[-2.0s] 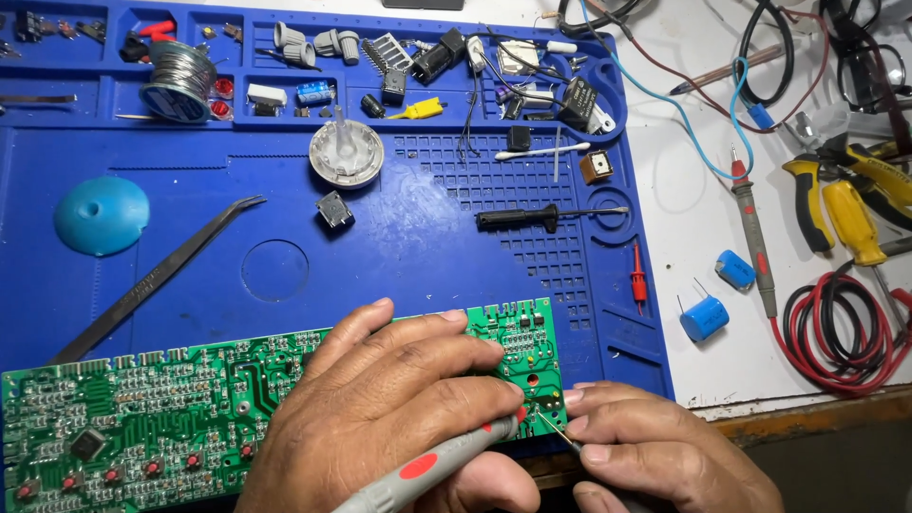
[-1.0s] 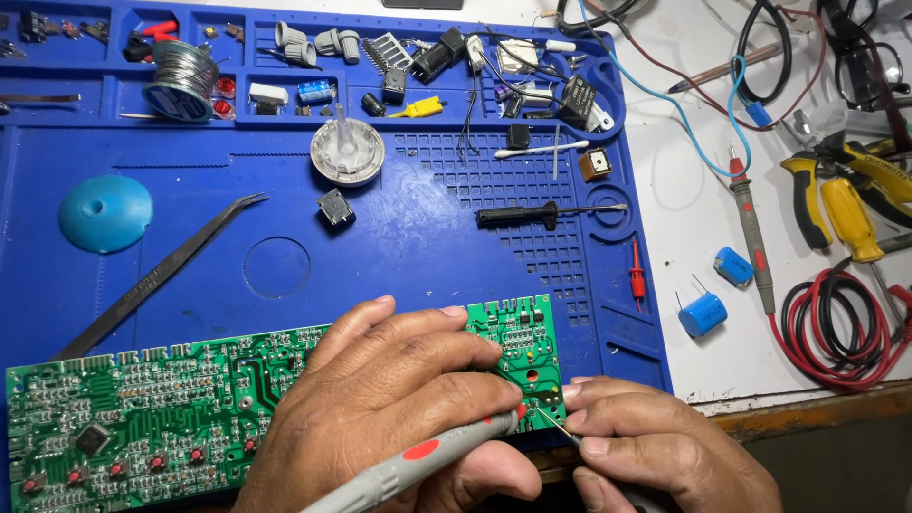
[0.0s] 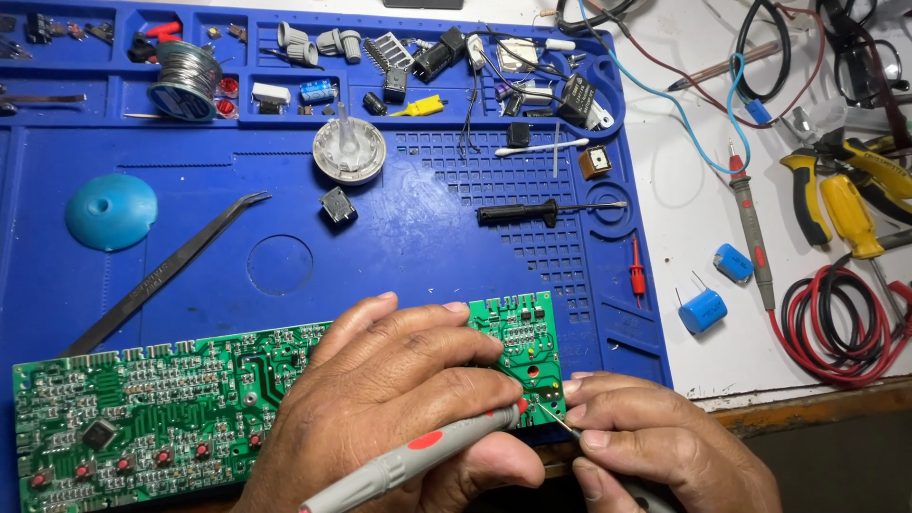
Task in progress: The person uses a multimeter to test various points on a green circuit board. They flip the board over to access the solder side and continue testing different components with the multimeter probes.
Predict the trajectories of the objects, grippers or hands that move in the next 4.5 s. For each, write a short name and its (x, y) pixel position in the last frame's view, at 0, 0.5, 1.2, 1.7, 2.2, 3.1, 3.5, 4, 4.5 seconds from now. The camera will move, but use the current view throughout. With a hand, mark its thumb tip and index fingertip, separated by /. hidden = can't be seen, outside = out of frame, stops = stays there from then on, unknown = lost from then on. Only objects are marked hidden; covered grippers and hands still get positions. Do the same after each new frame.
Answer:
gray multimeter probe with red tip: (425, 447) (424, 449) (425, 450) (424, 451) (401, 458) (389, 442) (392, 442) (392, 445) (397, 461)
gray multimeter probe with black tip: (637, 492) (637, 493) (637, 492) (638, 492) (642, 481) (605, 480) (603, 479) (603, 481) (616, 486)
left hand: (520, 472)/(516, 399) (520, 472)/(517, 401) (519, 471)/(516, 400) (521, 471)/(515, 401) (505, 479)/(504, 387) (484, 451)/(484, 368) (486, 449)/(486, 372) (489, 450)/(486, 372) (501, 461)/(487, 376)
right hand: (576, 462)/(587, 436) (575, 460)/(585, 435) (577, 463)/(588, 434) (575, 460)/(583, 437) (575, 447)/(582, 425) (534, 434)/(551, 417) (529, 432)/(548, 416) (528, 429)/(547, 418) (547, 446)/(562, 419)

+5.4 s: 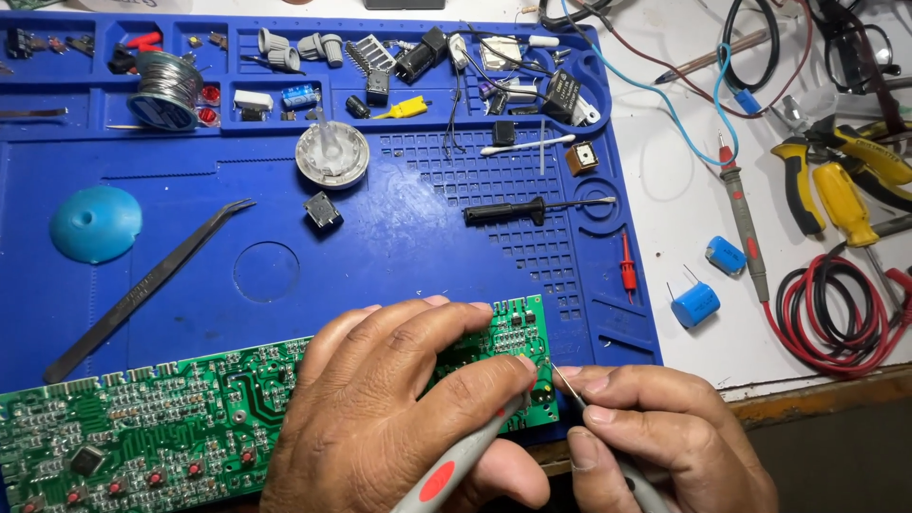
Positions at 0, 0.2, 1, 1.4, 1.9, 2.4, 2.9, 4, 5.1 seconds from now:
gray multimeter probe with red tip: (442, 480) (445, 474) (440, 467) (440, 467) (436, 471) (433, 466) (432, 464) (426, 451) (216, 491)
gray multimeter probe with black tip: (637, 483) (633, 482) (633, 479) (641, 473) (655, 465) (654, 464) (648, 464) (655, 466) (565, 459)
left hand: (536, 483)/(519, 374) (534, 471)/(519, 365) (538, 482)/(519, 370) (540, 478)/(519, 369) (534, 481)/(522, 367) (533, 486)/(522, 368) (536, 477)/(520, 370) (529, 459)/(518, 364) (284, 512)/(317, 395)
right hand: (576, 422)/(587, 424) (574, 423)/(583, 424) (572, 417)/(580, 417) (580, 417)/(585, 411) (587, 415)/(590, 407) (585, 416)/(590, 409) (576, 409)/(584, 406) (586, 412)/(589, 401) (590, 479)/(575, 454)

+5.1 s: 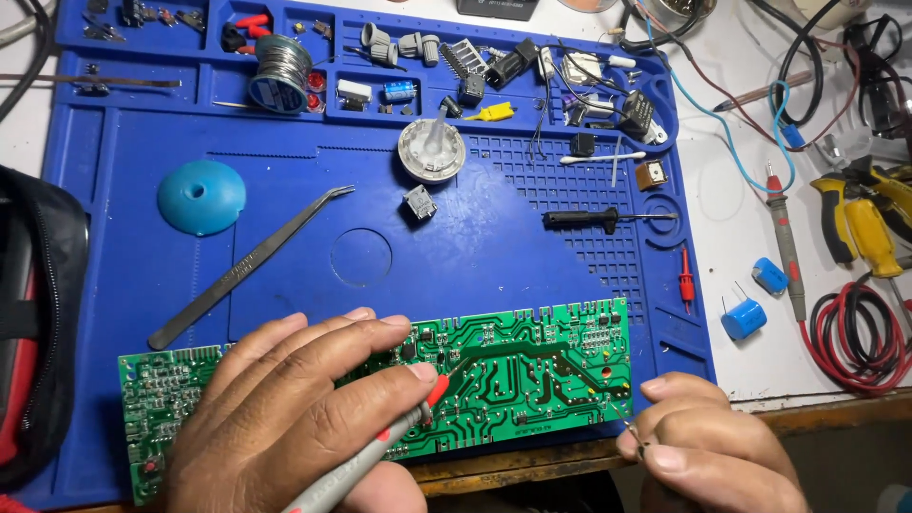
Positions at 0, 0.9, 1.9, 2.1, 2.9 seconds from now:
green circuit board: (378, 398) (379, 392) (374, 391) (382, 389) (394, 384)
gray multimeter probe with red tip: (356, 465) (263, 475) (110, 482) (125, 464) (141, 438)
gray multimeter probe with black tip: (647, 455) (533, 463) (500, 450) (445, 459) (435, 448)
left hand: (427, 487)/(434, 380) (403, 469)/(370, 353) (186, 474)/(309, 340) (217, 453)/(316, 348) (255, 401)/(309, 339)
right hand: (671, 474)/(659, 450) (480, 437)/(509, 414) (459, 436)/(490, 405) (400, 431)/(430, 417) (387, 414)/(413, 411)

